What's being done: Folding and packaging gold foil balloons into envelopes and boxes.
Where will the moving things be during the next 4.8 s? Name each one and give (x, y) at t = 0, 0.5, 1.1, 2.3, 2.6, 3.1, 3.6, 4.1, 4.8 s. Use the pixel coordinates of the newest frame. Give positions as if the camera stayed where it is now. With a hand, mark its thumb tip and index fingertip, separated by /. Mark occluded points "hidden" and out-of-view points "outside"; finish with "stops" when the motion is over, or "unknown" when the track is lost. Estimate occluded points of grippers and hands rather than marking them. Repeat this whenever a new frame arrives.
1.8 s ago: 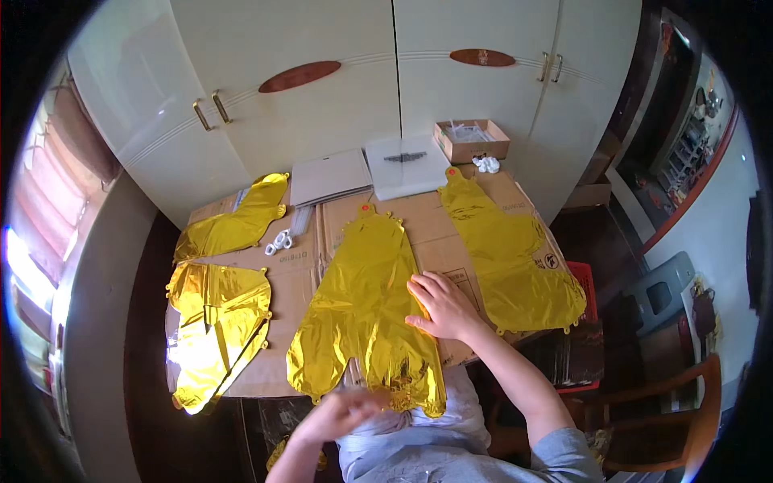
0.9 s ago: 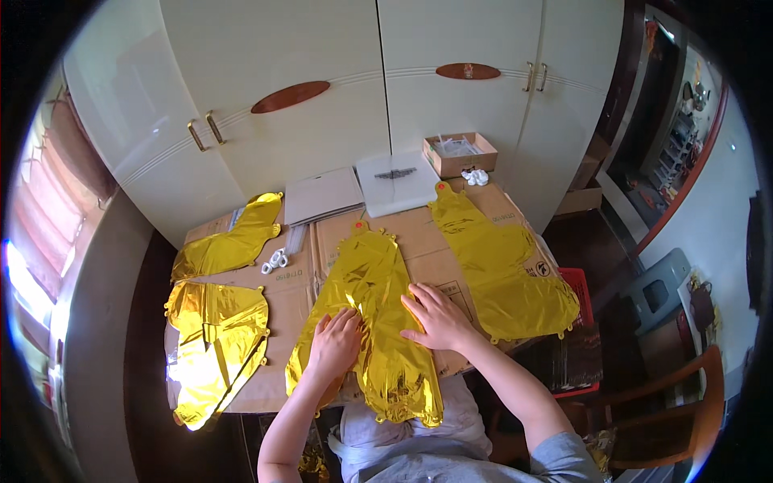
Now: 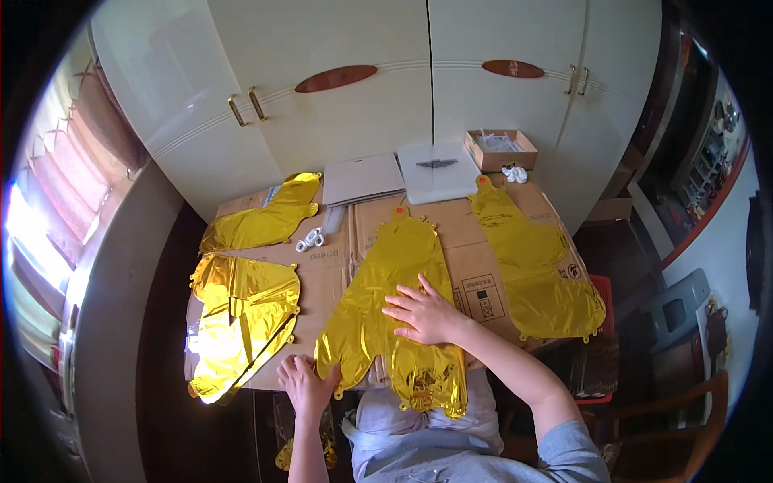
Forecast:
gold foil balloon: (394, 297) (396, 300) (413, 294) (420, 300) stops
left hand: (334, 369)/(310, 363) (326, 366)/(314, 365) (435, 359)/(426, 348) (391, 291)/(384, 256) (390, 290)/(384, 254) (392, 303)/(384, 255) unknown
right hand: (396, 332)/(386, 308) (399, 333)/(390, 308) (402, 319)/(408, 299) (431, 322)/(422, 319) (430, 319)/(420, 319) (421, 326)/(410, 314) (397, 359)/(381, 343) (399, 367)/(380, 357) (424, 329)/(408, 317)

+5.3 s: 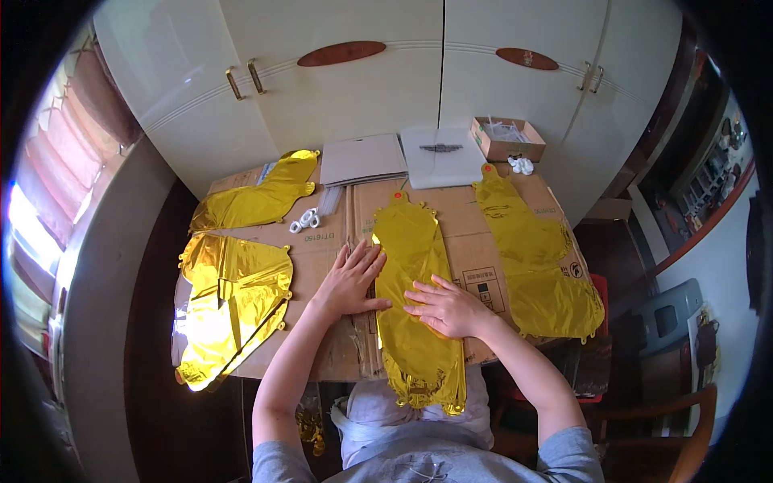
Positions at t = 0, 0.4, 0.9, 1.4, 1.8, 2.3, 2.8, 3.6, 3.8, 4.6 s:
right hand: (422, 320)/(408, 309) (423, 319)/(409, 309) (426, 318)/(410, 309) (426, 317)/(411, 309) (424, 317)/(410, 309) (424, 319)/(409, 309) (403, 346)/(386, 327) (404, 345)/(388, 329) (405, 345)/(389, 330) (398, 355)/(383, 346)

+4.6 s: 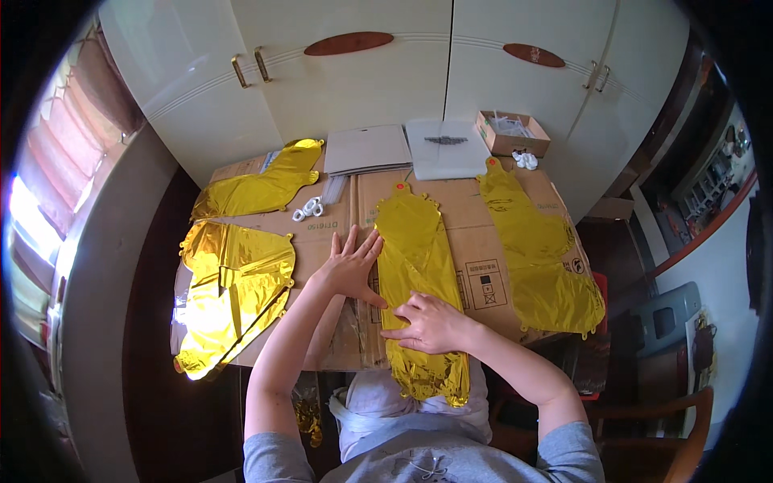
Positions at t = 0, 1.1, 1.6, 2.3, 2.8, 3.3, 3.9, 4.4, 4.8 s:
left hand: (381, 309)/(376, 236) (390, 290)/(391, 250) (386, 290)/(390, 256) (382, 291)/(387, 256) (383, 291)/(389, 255) (385, 291)/(388, 255) (384, 288)/(388, 252) (383, 281)/(386, 246) (378, 265)/(367, 224)
right hand: (399, 345)/(384, 336) (476, 370)/(479, 361) (457, 371)/(455, 377) (456, 376)/(454, 385) (452, 381)/(454, 391) (457, 379)/(455, 385) (479, 371)/(486, 358) (412, 297)/(398, 280) (412, 300)/(400, 286)

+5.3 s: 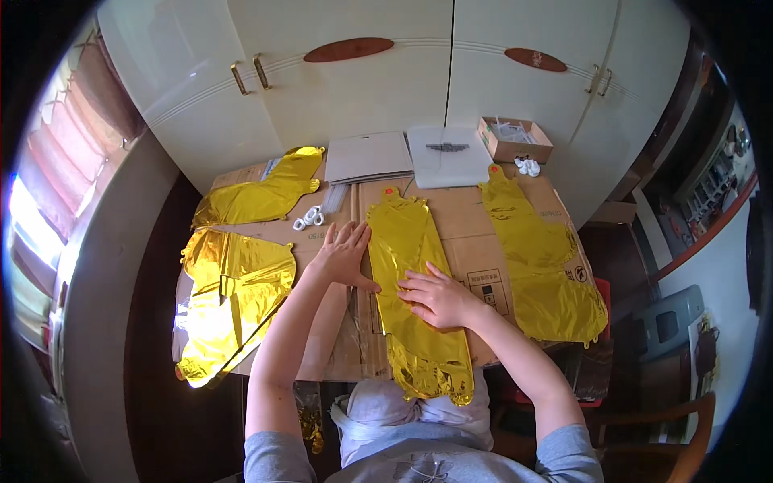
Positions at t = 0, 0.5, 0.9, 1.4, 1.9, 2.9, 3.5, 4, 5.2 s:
grey cardboard backing card: (368, 156) (368, 156) (368, 156) (368, 156) (370, 154) (406, 251) stops
left hand: (377, 292)/(364, 226) (374, 291)/(366, 225) (380, 283)/(365, 226) (363, 178)/(359, 165) (360, 178)/(359, 179) (393, 281)/(398, 255) (382, 284)/(391, 263) (388, 295)/(412, 277) (385, 298)/(412, 284)
right hand: (413, 310)/(403, 296) (396, 318)/(379, 307) (402, 341)/(382, 336) (395, 338)/(373, 321) (403, 327)/(385, 301) (449, 260)/(451, 234) (442, 274)/(450, 249) (437, 282)/(448, 250) unknown

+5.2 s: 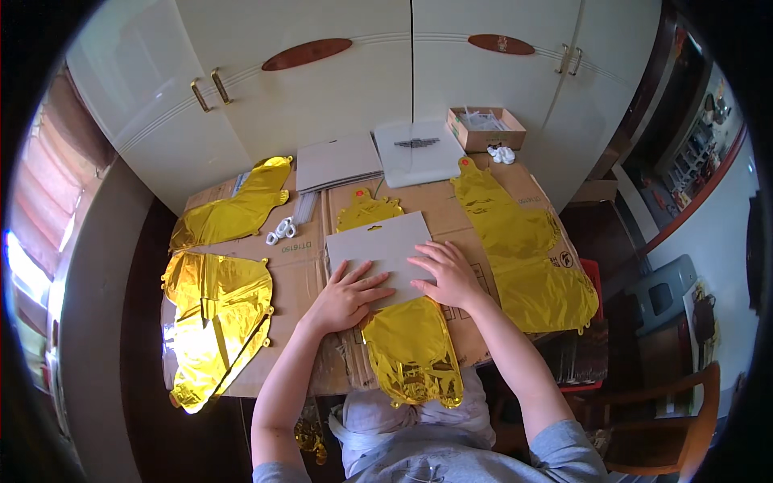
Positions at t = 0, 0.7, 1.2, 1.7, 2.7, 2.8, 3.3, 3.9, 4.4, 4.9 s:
gold foil balloon: (403, 314) (403, 314) (403, 314) (401, 318) (380, 255) (383, 265) (390, 302) (388, 300) stops
grey cardboard backing card: (383, 260) (383, 260) (383, 260) (389, 257) (388, 263) (389, 274) (395, 312) stops
left hand: (365, 306)/(392, 288) (367, 306)/(392, 288) (368, 306)/(392, 288) (361, 301)/(386, 286) (355, 302)/(372, 284) (355, 313)/(373, 295) (348, 345)/(359, 318) (432, 390)/(423, 351) (439, 396)/(431, 351) (434, 395)/(432, 350)

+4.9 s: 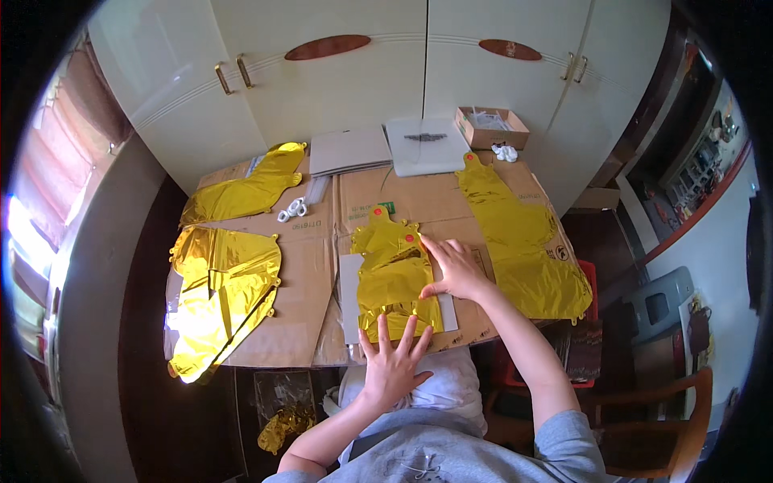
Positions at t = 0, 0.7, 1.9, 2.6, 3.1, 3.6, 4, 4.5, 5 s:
right hand: (419, 297)/(426, 236) (405, 260)/(405, 248) (402, 262)/(402, 249) (412, 302)/(404, 270) (408, 285)/(396, 250) (381, 354)/(378, 345) (381, 342)/(368, 331) (420, 294)/(409, 277) (415, 296)/(410, 279)

